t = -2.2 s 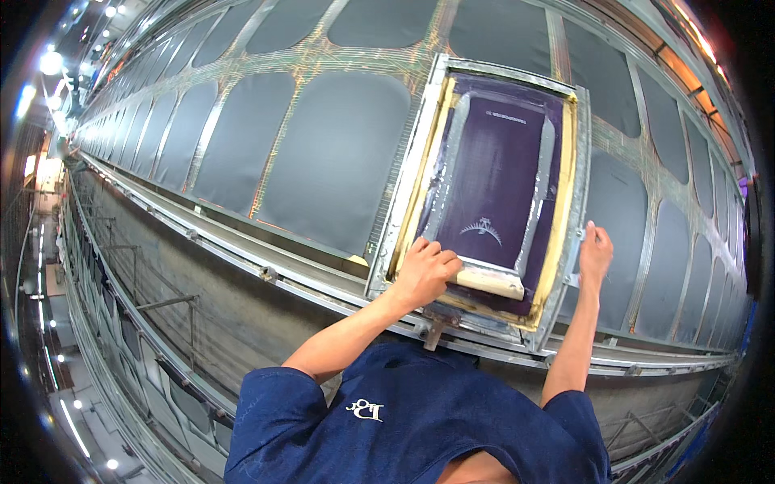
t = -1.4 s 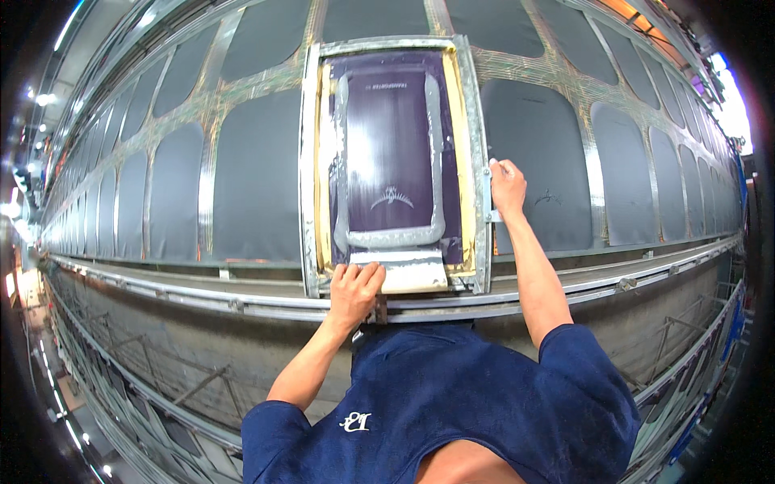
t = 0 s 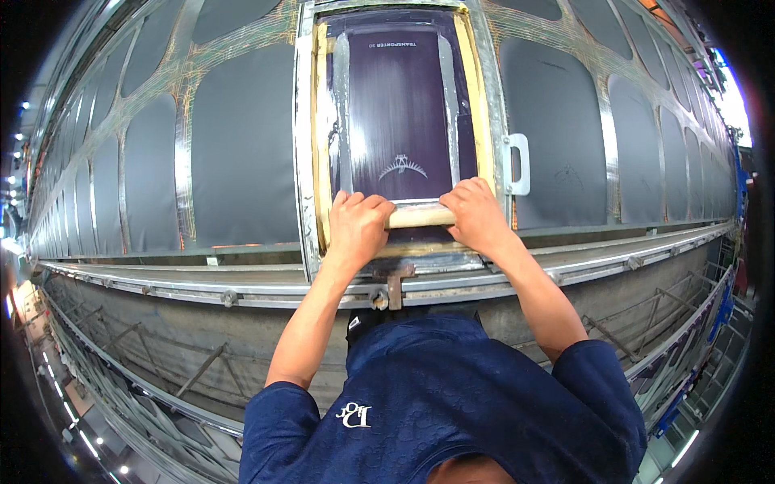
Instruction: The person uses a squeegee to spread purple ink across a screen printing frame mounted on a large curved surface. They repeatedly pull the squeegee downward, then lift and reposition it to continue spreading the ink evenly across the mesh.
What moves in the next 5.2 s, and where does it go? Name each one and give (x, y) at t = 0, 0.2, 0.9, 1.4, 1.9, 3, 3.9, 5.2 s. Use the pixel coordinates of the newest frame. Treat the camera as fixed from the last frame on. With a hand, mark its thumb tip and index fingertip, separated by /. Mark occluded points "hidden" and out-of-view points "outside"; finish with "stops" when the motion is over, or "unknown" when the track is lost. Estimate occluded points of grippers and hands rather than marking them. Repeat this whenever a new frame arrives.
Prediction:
wooden-handled squeegee: (414, 217) (412, 220) (274, 230) (253, 249) (248, 66) (254, 232) (161, 251) (157, 106)
metal screen printing frame with purple mesh: (400, 127) (400, 127) (275, 139) (268, 144) (260, 144) (260, 144) (167, 167) (169, 170)
left hand: (375, 215)/(386, 205) (373, 229)/(385, 216) (250, 242)/(255, 228) (233, 250)/(236, 239) (227, 79)/(228, 71) (231, 241)/(233, 233) (151, 261)/(149, 248) (148, 119)/(148, 113)
right hand: (447, 220)/(442, 197) (482, 156)/(493, 143) (380, 124)/(390, 129) (354, 131)/(366, 136) (279, 63)/(297, 39) (306, 164)/(327, 146) (210, 156)/(221, 160) (168, 107)/(171, 98)

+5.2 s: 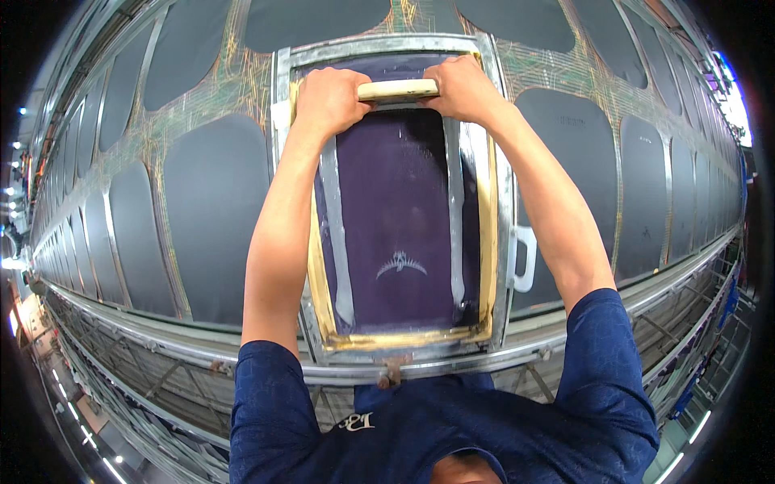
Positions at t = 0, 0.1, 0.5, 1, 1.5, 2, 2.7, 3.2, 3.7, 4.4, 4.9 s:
wooden-handled squeegee: (395, 91) (397, 124) (413, 310) (412, 319) (246, 317) (236, 292) (217, 116) (243, 296) (243, 318) (157, 305) (152, 295)
metal screen printing frame with purple mesh: (397, 200) (397, 200) (397, 200) (404, 200) (238, 212) (240, 213) (240, 213) (240, 213) (253, 207) (158, 224) (162, 231)
left hand: (366, 107)/(365, 96) (367, 140)/(368, 127) (378, 315)/(390, 304) (377, 323)/(386, 314) (227, 327)/(228, 318) (215, 295)/(218, 287) (203, 136)/(199, 126) (220, 291)/(222, 287) (224, 319)/(224, 314) (149, 309)/(146, 304) (143, 295)/(143, 288)
right hand: (425, 102)/(432, 89) (428, 133)/(435, 120) (445, 311)/(445, 294) (539, 203)/(541, 209) (334, 215)/(345, 221) (331, 222)/(344, 225) (237, 122)/(246, 106) (271, 300)/(260, 283) (330, 214)/(346, 215) (190, 233)/(200, 235) (196, 238)/(206, 235)

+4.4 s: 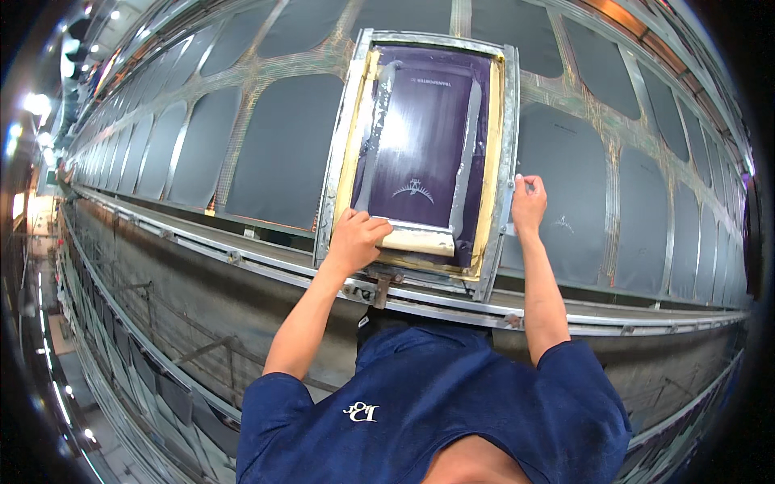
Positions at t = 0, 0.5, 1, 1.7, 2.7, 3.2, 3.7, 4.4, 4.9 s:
wooden-handled squeegee: (408, 238) (406, 223) (432, 91) (414, 224) (378, 113) (432, 133) (433, 75) (417, 192) (408, 229)
left hand: (374, 243)/(388, 232) (374, 221)/(391, 210) (410, 91)/(415, 86) (392, 244)/(389, 229) (375, 136)/(362, 132) (418, 157)/(404, 152) (412, 80)/(412, 72) (386, 191)/(394, 188) (377, 232)/(386, 221)
right hand: (519, 176)/(521, 183) (515, 184)/(520, 187) (558, 285)/(559, 282) (556, 295)/(558, 293) (553, 296)/(554, 295) (573, 277)/(572, 276) (449, 87)/(457, 78) (448, 204)/(442, 189) (513, 179)/(519, 185)

